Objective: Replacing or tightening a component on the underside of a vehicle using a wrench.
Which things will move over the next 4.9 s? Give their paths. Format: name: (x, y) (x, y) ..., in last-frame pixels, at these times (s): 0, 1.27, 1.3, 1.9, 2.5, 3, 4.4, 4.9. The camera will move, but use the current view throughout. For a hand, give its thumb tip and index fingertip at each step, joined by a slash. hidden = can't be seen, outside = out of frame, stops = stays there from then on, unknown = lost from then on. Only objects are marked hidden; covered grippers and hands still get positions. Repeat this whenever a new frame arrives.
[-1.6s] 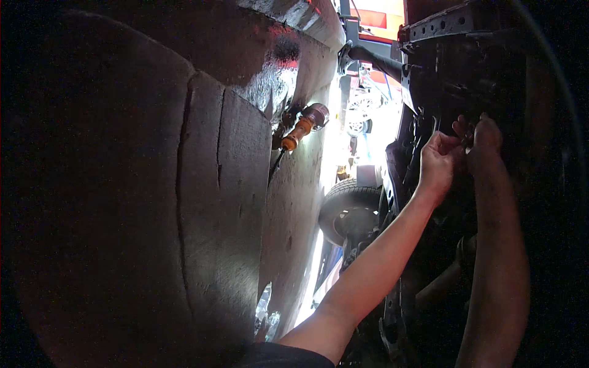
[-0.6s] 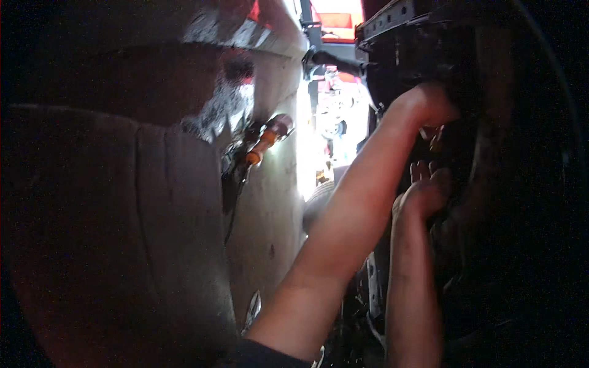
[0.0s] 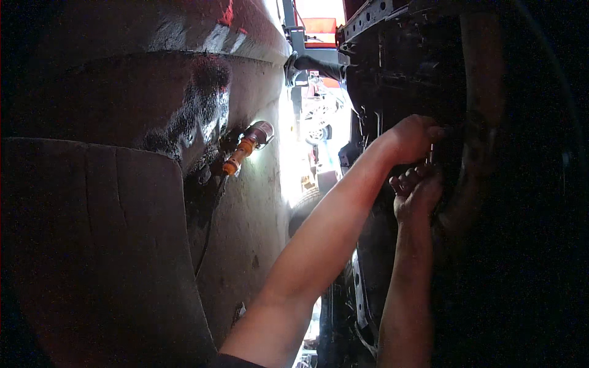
left hand: (426, 143)/(443, 132) (435, 132)/(434, 122) (436, 131)/(435, 120) (440, 135)/(439, 117) (436, 127)/(435, 110) (435, 128)/(435, 107) (435, 128)/(433, 112) (432, 120)/(430, 107)
right hand: (434, 160)/(423, 158) (441, 169)/(426, 153) (441, 170)/(428, 154) (430, 165)/(420, 158) (437, 161)/(430, 154) (439, 161)/(423, 151) (428, 150)/(434, 145) (430, 159)/(428, 151)

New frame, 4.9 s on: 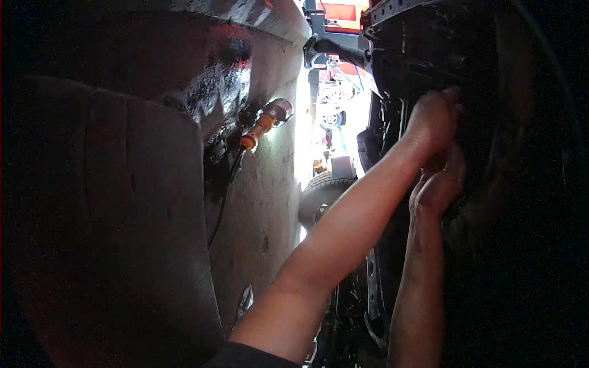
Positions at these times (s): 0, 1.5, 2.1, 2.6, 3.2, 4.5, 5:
metal ratchet wrench with socket: hidden (450, 142) (449, 145) (448, 145) hidden (467, 107) (462, 104)
right hand: (460, 151)/(456, 143) (451, 143)/(444, 133) (466, 152)/(445, 137) (473, 151)/(447, 128) (465, 147)/(442, 128) (472, 95)/(465, 92) (467, 99)/(458, 101)

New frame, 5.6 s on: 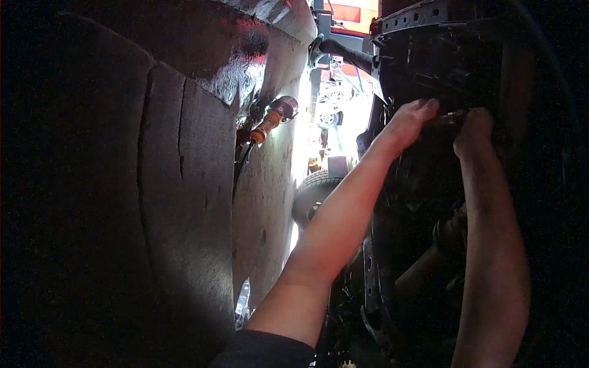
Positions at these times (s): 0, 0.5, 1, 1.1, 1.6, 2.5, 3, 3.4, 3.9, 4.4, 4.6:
metal ratchet wrench with socket: (457, 118) (433, 115) (455, 120) (456, 128) (450, 129) (461, 120) (459, 122) (462, 128) (460, 126) (454, 126) (450, 123)
left hand: (447, 117)/(447, 119) (414, 115)/(421, 115) (438, 126)/(436, 124) (442, 136)/(441, 137) (441, 145)/(440, 142) (434, 151)/(436, 130) (413, 155)/(413, 119) (435, 181)/(442, 158) (442, 138)/(442, 153) (420, 135)/(428, 122) (426, 154)/(436, 143)
right hand: (463, 108)/(459, 111) (463, 113)/(457, 116) (469, 111)/(465, 117) (470, 113)/(466, 118) (477, 115)/(473, 119) (475, 127)/(472, 130) (463, 109)/(460, 112) (470, 113)/(467, 116) (472, 126)/(469, 128) (465, 113)/(462, 116) (466, 110)/(465, 112)

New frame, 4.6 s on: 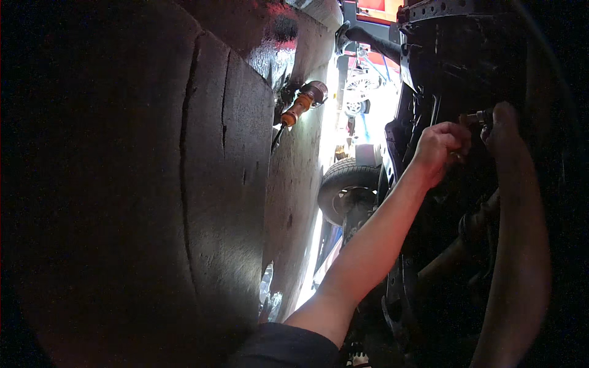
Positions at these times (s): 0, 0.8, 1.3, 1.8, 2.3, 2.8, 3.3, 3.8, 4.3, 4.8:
metal ratchet wrench with socket: (483, 118) (484, 115) (470, 116) (489, 132) (491, 131) (488, 130) (485, 130) (480, 124) (491, 140) (485, 139)
left hand: (460, 147)/(470, 136) (447, 148)/(461, 144) (432, 118)/(432, 113) (466, 168)/(475, 131) (473, 163)/(462, 103) (458, 100)/(442, 53) (462, 111)/(448, 59) (452, 107)/(435, 65) (477, 153)/(472, 104) (473, 143)/(461, 101)
right hand: (499, 106)/(497, 107) (490, 99)/(486, 101) (487, 99)/(480, 103) (500, 115)/(493, 119) (501, 117)/(495, 121) (495, 111)/(489, 117) (495, 111)/(491, 117) (487, 108)/(483, 115) (495, 113)/(492, 120) (493, 113)/(490, 121)

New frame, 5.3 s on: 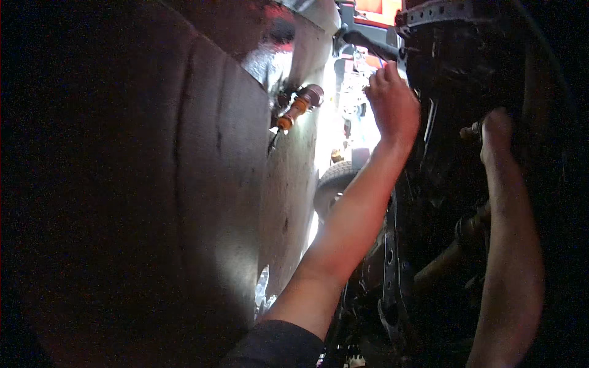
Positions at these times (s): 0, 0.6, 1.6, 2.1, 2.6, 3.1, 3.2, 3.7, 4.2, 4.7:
metal ratchet wrench with socket: (477, 130) (481, 153) hidden hidden (442, 165) hidden hidden hidden outside outside
left hand: (401, 79)/(395, 71) (498, 144)/(487, 138) (490, 128)/(489, 129) (493, 117)/(490, 114) (482, 104)/(480, 101) (530, 201)/(541, 175) (526, 211)/(537, 191) (531, 199)/(539, 181) unknown
right hand: (484, 113)/(480, 121) (482, 152)/(479, 162) (475, 152)/(478, 154) (459, 152)/(459, 150) (426, 154)/(446, 162) (366, 256)/(389, 239) (361, 267)/(386, 250) (320, 349)/(341, 337) outside outside

